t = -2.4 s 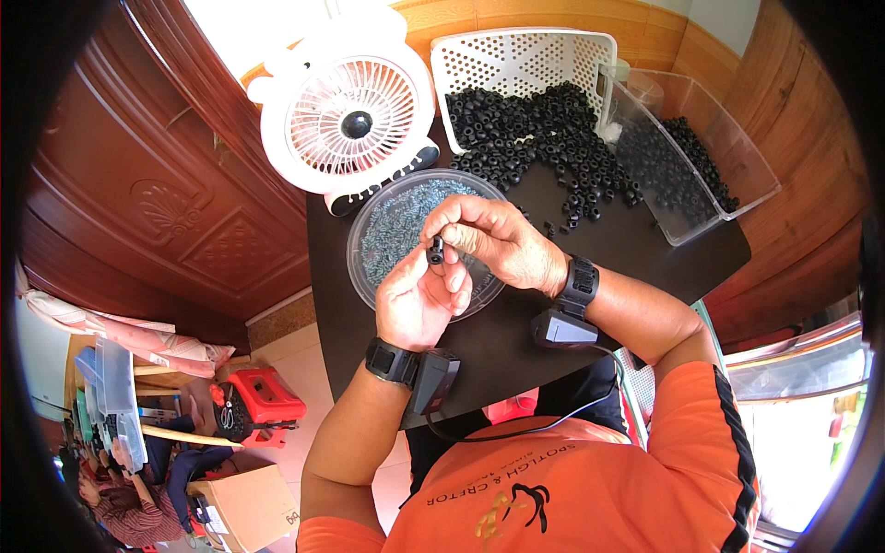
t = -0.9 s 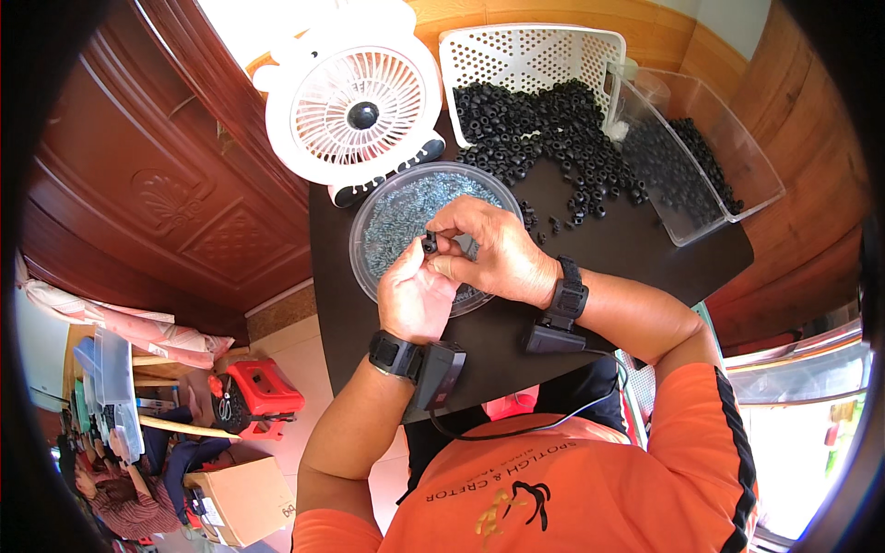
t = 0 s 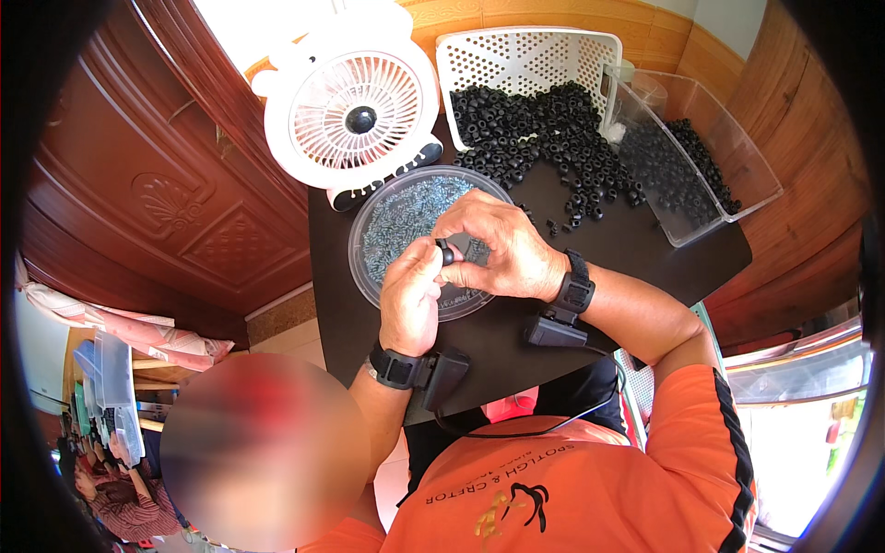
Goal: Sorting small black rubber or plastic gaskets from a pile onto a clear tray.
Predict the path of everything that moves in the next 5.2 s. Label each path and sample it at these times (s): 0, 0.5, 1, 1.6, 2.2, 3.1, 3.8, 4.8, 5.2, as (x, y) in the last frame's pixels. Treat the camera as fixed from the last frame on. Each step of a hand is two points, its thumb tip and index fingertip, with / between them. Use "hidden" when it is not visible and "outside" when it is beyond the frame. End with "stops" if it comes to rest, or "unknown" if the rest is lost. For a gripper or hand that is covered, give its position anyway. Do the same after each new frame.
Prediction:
black plastic gasket: (445, 253) (447, 254) (459, 203) hidden hidden hidden hidden hidden hidden
black plastic gasket: hidden hidden hidden hidden hidden (383, 230) (386, 234) (441, 246) (456, 251)
left hand: (427, 245)/(450, 248) (428, 251)/(459, 254) (419, 247)/(442, 250) (418, 240)/(436, 246) (436, 237)/(452, 243) (374, 229)/(395, 238) (376, 230)/(393, 237) (433, 246)/(451, 248) (452, 253)/(467, 253)
right hand: (446, 275)/(444, 236) (448, 266)/(446, 242) (470, 211)/(477, 184) (536, 158)/(536, 145) (512, 182)/(506, 165) (478, 256)/(474, 242) (450, 250)/(446, 238) (464, 235)/(454, 229) (465, 247)/(461, 238)

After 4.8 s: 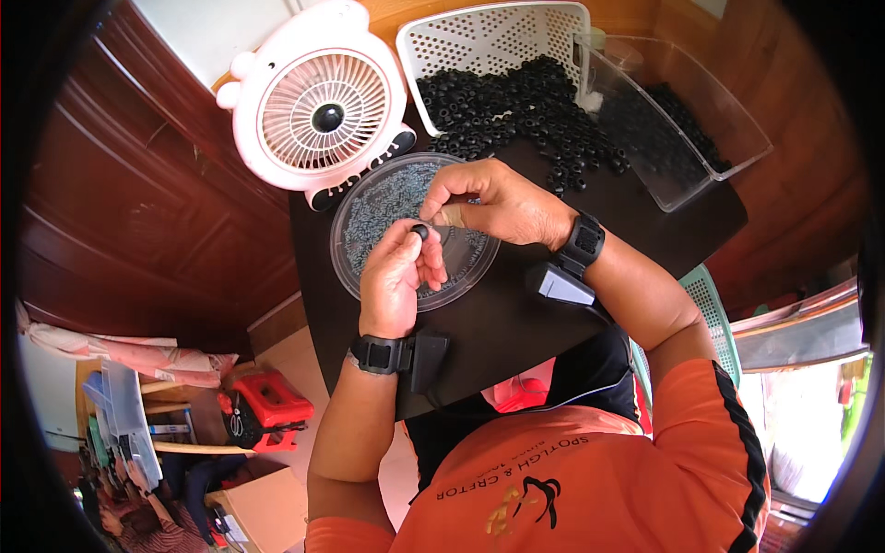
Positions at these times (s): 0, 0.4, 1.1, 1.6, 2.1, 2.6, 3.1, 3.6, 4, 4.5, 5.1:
black plastic gasket: (419, 232) (435, 235) (401, 231) (418, 235) (434, 233) (432, 236) (436, 237) stops
small black plastic insert: hidden hidden hidden hidden (426, 211) (426, 213) (432, 212) (434, 224) (435, 225) (435, 228) (435, 233)
left hand: (410, 232)/(429, 233) (430, 238)/(447, 236) (390, 231)/(410, 234) (408, 237)/(428, 240) (427, 236)/(446, 228) (424, 238)/(447, 236) (427, 239)/(450, 234) (424, 237)/(449, 239) stops
right hand: (440, 218)/(429, 213) (442, 230)/(436, 222) (548, 146)/(551, 145) (505, 158)/(504, 153) (433, 208)/(421, 205) (435, 214)/(419, 208) (440, 209)/(425, 207) (445, 224)/(432, 220) (445, 224)/(432, 220) (446, 227)/(433, 225) (444, 233)/(432, 226)

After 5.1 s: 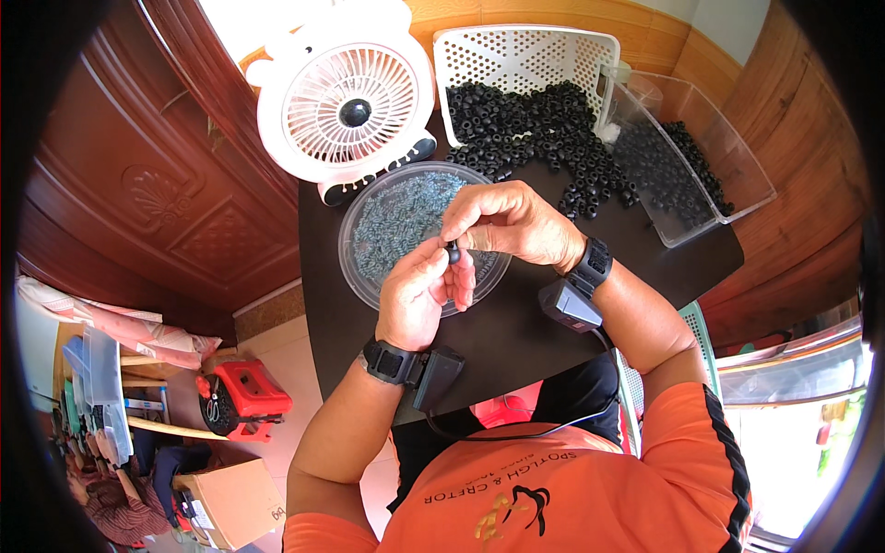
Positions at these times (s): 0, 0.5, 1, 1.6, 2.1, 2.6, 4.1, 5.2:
black plastic gasket: (452, 254) (438, 255) (426, 251) (426, 254) (422, 246) (425, 244) (432, 248) (431, 249)
left hand: (437, 246)/(463, 255) (420, 244)/(444, 251) (408, 237)/(432, 239) (406, 241)/(430, 237) (404, 233)/(425, 233) (407, 233)/(430, 232) (415, 245)/(441, 239) (413, 246)/(435, 240)
right hand: (462, 246)/(451, 238) (450, 252)/(440, 239) (438, 265)/(427, 234) (433, 264)/(425, 236) (430, 261)/(419, 234) (430, 257)/(421, 227) (444, 259)/(434, 229) (439, 264)/(434, 238)

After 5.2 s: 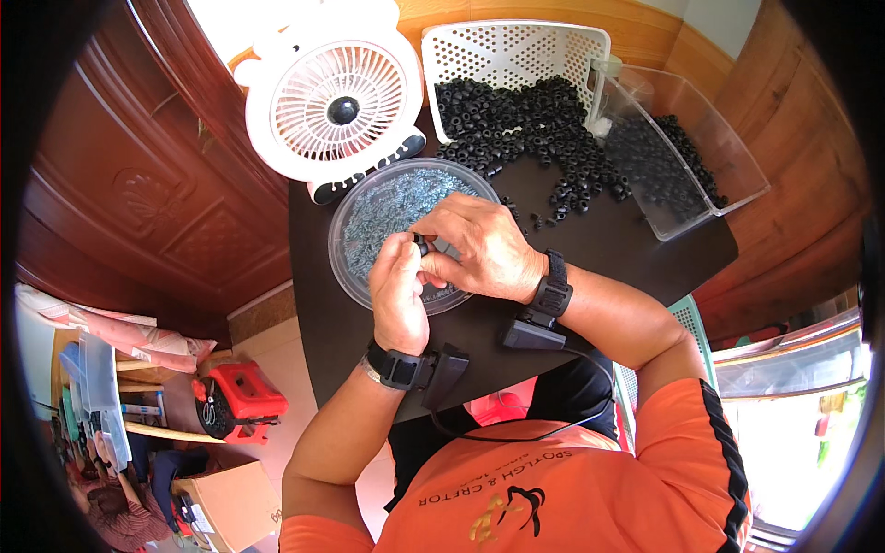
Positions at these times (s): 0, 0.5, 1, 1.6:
left hand: (402, 243)/(425, 237) (405, 238)/(430, 240) (409, 244)/(434, 244) (413, 243)/(435, 257)

